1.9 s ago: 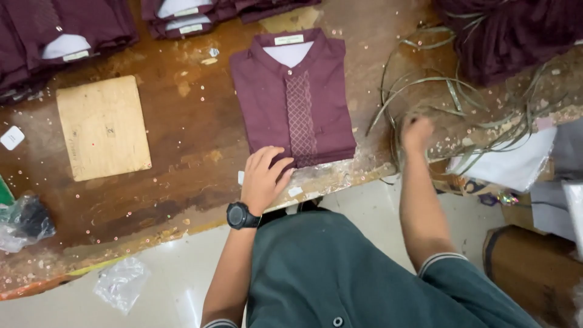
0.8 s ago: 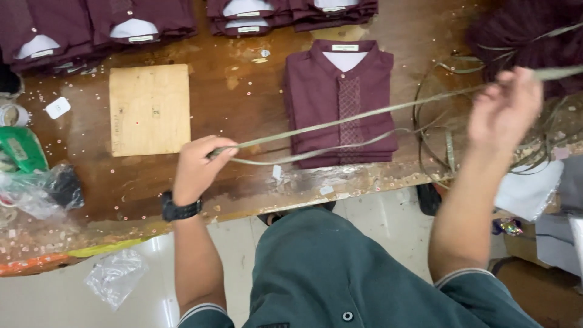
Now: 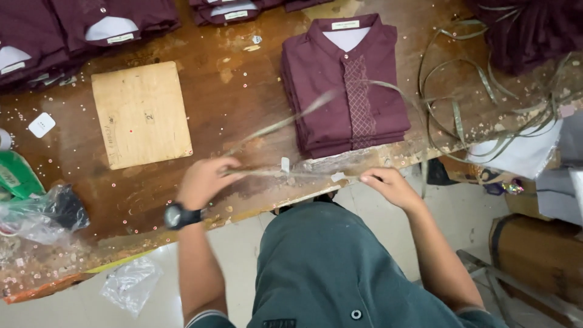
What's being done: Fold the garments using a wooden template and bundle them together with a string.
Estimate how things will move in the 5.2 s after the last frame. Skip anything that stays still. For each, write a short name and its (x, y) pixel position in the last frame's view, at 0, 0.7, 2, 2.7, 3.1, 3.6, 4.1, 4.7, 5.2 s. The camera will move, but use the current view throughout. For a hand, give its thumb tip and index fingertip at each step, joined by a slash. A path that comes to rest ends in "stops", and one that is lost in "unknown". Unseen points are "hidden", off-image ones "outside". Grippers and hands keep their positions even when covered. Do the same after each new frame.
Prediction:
olive green string: (273, 128) (212, 167) (239, 178) (244, 145) (283, 99) (292, 84) outside (389, 34) (376, 61)
left hand: (242, 176)/(241, 166) (313, 186)/(317, 172) (295, 140)/(289, 139) (284, 115)/(281, 114) (269, 113)/(263, 108) (289, 70)/(284, 51) (295, 50)/(294, 28) (321, 19)/(328, 19) (387, 20)/(388, 32)
right hand: (362, 177)/(357, 179) (315, 187)/(312, 187) (399, 130)/(399, 126) (398, 73)/(402, 75) (461, 57)/(459, 56) outside outside outside (397, 56)/(393, 63)

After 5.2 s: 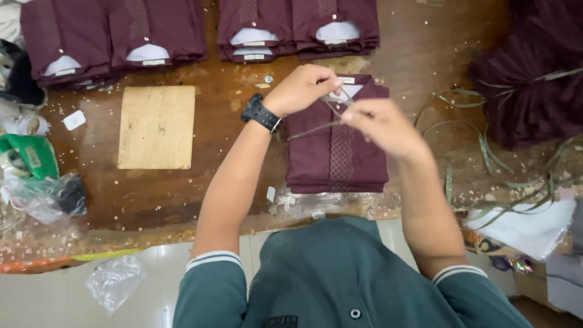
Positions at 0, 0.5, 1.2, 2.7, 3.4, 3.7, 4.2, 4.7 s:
olive green string: (330, 117) (365, 57) (362, 90) (337, 124) (335, 129) (333, 125) (335, 129) (336, 138)
left hand: (339, 85)/(342, 94) (374, 84)/(359, 93) (356, 86)/(341, 89) (251, 96)/(244, 106) (288, 134)/(277, 137) (308, 126)/(301, 132) (292, 130)/(285, 134) (272, 144)/(264, 150)
right hand: (348, 116)/(345, 121) (420, 6)/(423, 24) (342, 90)/(376, 58) (442, 116)/(437, 125) (391, 128)/(394, 132) (357, 130)/(356, 131) (388, 132)/(386, 136) (403, 140)/(399, 142)

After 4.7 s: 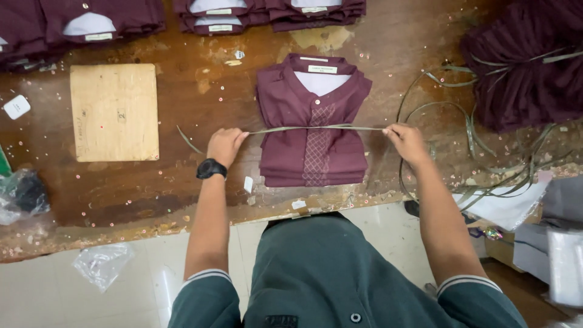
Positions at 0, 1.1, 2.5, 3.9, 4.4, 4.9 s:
stack of folded maroon shirts: (313, 123) (312, 127) (297, 137) (288, 141) stops
olive green string: (316, 128) (317, 124) (296, 138) (284, 143) (287, 142) (282, 138)
left hand: (248, 134)/(239, 141) (292, 181)/(289, 184) (274, 207)/(276, 190) (283, 141)/(286, 144) (281, 146)/(281, 150) (281, 141)/(275, 149)
right hand: (388, 131)/(383, 133) (310, 64)/(312, 63) (341, 88)/(323, 86) (274, 172)/(273, 164) (297, 81)/(300, 82) (429, 36)/(474, 33)

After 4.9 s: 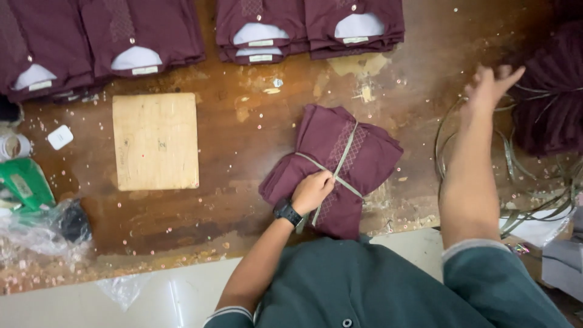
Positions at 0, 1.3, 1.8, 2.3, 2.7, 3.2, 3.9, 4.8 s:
olive green string: (334, 176) (331, 189) (331, 182) (330, 184) (330, 185) (323, 178) (329, 176) (327, 180)
left hand: (333, 179)/(327, 186) (328, 183)/(325, 185) (332, 197)/(327, 192) (322, 194)/(328, 190) (331, 196)/(326, 192) (321, 188)/(325, 187) (326, 186)/(323, 187) (325, 191)/(324, 192)
right hand: (479, 72)/(524, 70) (337, 226)/(330, 234) (341, 153)/(338, 156) (334, 200)/(330, 206) (264, 287)/(262, 286) (333, 175)/(335, 172) (339, 188)/(339, 179) (328, 188)/(336, 190)

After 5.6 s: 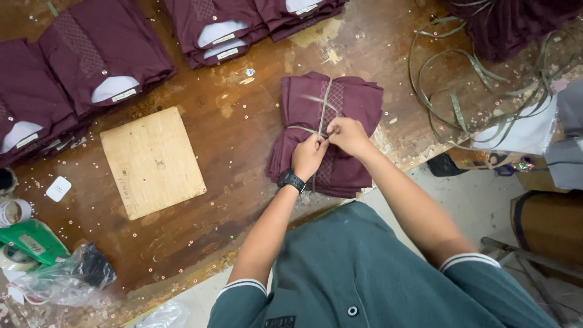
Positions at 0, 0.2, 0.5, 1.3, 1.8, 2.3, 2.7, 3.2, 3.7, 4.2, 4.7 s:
left hand: (326, 142)/(324, 144) (328, 140)/(325, 144) (321, 138)/(319, 141) (323, 141)/(318, 149) (329, 150)/(325, 154) (328, 148)/(325, 142) (334, 140)/(326, 142) (335, 121)/(336, 121) (336, 127)/(329, 125) (329, 123)/(328, 124) (328, 122)/(335, 110)
right hand: (330, 138)/(328, 130) (336, 138)/(334, 134) (332, 148)/(325, 146) (331, 94)/(330, 88) (316, 77)/(312, 69) (305, 88)/(295, 83) (336, 145)/(330, 126) (335, 135)/(330, 146) (362, 130)/(347, 135) (360, 88)/(349, 98) (328, 136)/(331, 120)

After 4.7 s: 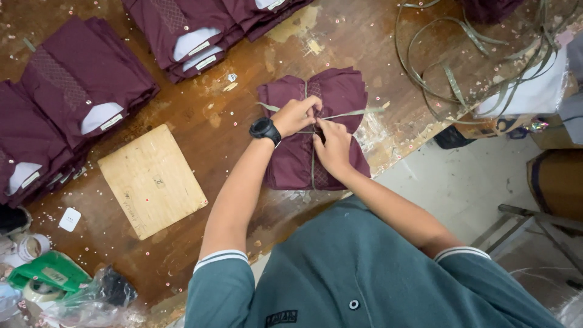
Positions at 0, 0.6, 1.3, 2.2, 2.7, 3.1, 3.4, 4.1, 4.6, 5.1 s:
olive green string: (314, 129) (313, 129) (317, 134) (316, 138) (314, 141) (312, 146) (310, 141) (305, 136) stops
left hand: (314, 121)/(319, 109) (317, 125)/(313, 116) (321, 109)/(322, 102) (313, 103)/(316, 95) (306, 135)/(303, 132) (309, 138)/(312, 137) (309, 143)/(312, 139) (303, 139)/(304, 142) (303, 141)/(301, 143) (303, 139)/(298, 148)
right hand: (316, 137)/(317, 120) (305, 135)/(311, 132) (325, 134)/(320, 135) (326, 158)/(325, 154) (330, 167)/(328, 159) (313, 173)/(315, 168) (309, 133)/(305, 136) (310, 141)/(303, 137) stops

